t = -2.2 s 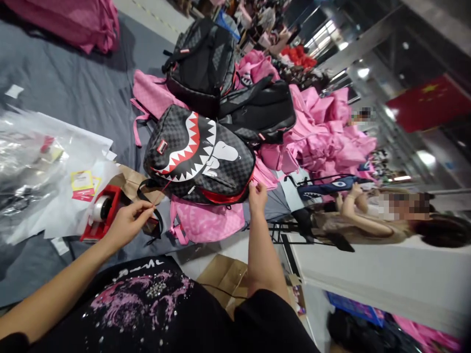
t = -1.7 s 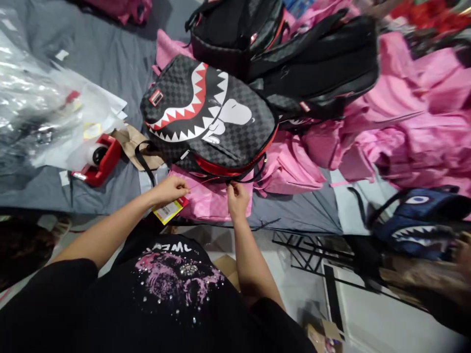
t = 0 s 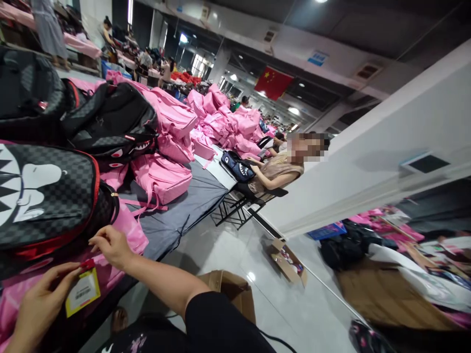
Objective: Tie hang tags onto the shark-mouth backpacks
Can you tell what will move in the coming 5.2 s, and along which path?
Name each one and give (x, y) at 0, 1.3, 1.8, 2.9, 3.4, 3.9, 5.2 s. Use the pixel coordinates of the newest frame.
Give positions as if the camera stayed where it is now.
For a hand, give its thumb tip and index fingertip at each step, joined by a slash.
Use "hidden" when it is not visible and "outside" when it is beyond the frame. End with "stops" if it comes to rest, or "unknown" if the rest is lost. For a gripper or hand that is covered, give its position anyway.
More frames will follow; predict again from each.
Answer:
yellow and red hang tag: hidden (62, 294) (58, 277) (36, 282) hidden hidden hidden
right hand: (87, 239)/(93, 240) (88, 259)/(74, 255) (93, 246)/(101, 242) (91, 264)/(83, 265) (90, 262)/(83, 259) (90, 262)/(87, 260) (88, 250)/(91, 249)

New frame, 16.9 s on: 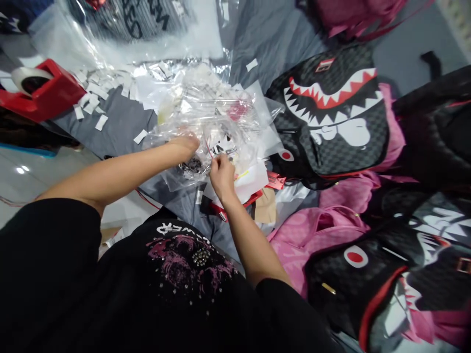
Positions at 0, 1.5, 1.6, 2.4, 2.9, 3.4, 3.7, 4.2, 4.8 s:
yellow and red hang tag: hidden hidden hidden (246, 174) (241, 171) (236, 168) (239, 171) (247, 172) (255, 199)
clear plastic bag of tag supplies: (206, 123) (205, 123) (208, 120) (193, 120) (194, 134) stops
thin red tag string: hidden (246, 184) (247, 184) (228, 201) (231, 203) (233, 206) (233, 206) (251, 212) (257, 223)
left hand: (188, 154)/(192, 148) (218, 174)/(218, 175) (219, 176)/(220, 177) (194, 137)/(189, 136) (248, 158)/(247, 160) (235, 161)/(234, 156) (241, 175)/(240, 160) (248, 166)/(245, 164) (258, 205)/(240, 194)
right hand: (214, 159)/(210, 162) (257, 188)/(251, 187) (262, 189)/(255, 188) (230, 197)/(229, 201) (235, 203)/(229, 203) (239, 204)/(232, 206) (238, 204)/(231, 205) (256, 206)/(249, 209) (264, 221)/(256, 222)

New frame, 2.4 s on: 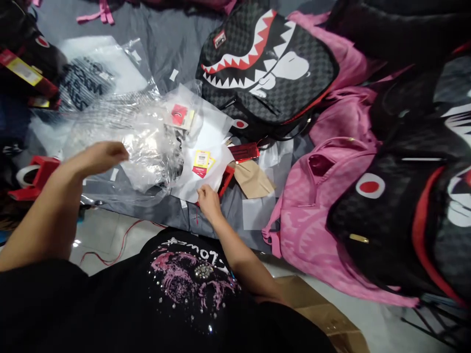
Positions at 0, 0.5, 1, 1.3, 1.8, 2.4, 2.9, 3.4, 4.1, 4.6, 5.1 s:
yellow and red hang tag: (201, 163) (203, 162) (201, 162) (206, 163) (203, 161) (195, 180) (182, 221) (199, 249) (201, 272) (200, 273) (171, 247)
clear plastic bag of tag supplies: (132, 145) (141, 155) stops
thin red tag string: (199, 194) (199, 195) (202, 196) (203, 196) (216, 194) (210, 201) (196, 217) (208, 250) (212, 272) (202, 265) hidden
left hand: (128, 157)/(127, 159) (202, 149)/(203, 151) (195, 157)/(194, 153) (209, 166)/(201, 154) (200, 156)/(197, 156) (193, 184)/(188, 182) (183, 221)/(190, 214) (200, 255)/(204, 242) (203, 277)/(205, 258) (197, 277)/(205, 268) (166, 249)/(171, 245)
right hand: (199, 189)/(200, 194) (202, 192)/(199, 195) (205, 192)/(203, 197) (206, 192)/(203, 196) (216, 186)/(214, 192) (212, 196)/(213, 200) (200, 223)/(197, 213) (211, 252)/(210, 249) (211, 274)/(211, 271) (202, 267)/(202, 255) (174, 245)/(166, 240)

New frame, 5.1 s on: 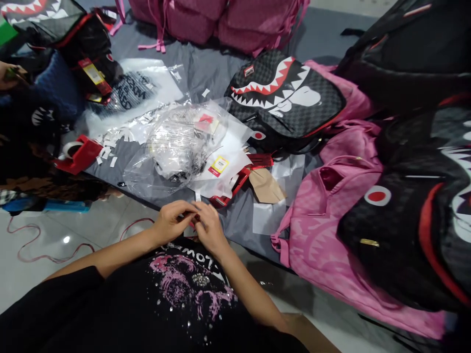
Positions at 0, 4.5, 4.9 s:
clear plastic bag of tag supplies: (175, 145) (175, 135) (179, 136)
left hand: (193, 214)/(197, 212) (173, 170)/(170, 165) (184, 166)/(185, 160)
right hand: (195, 219)/(188, 215) (183, 149)/(182, 156) (207, 171)/(218, 171)

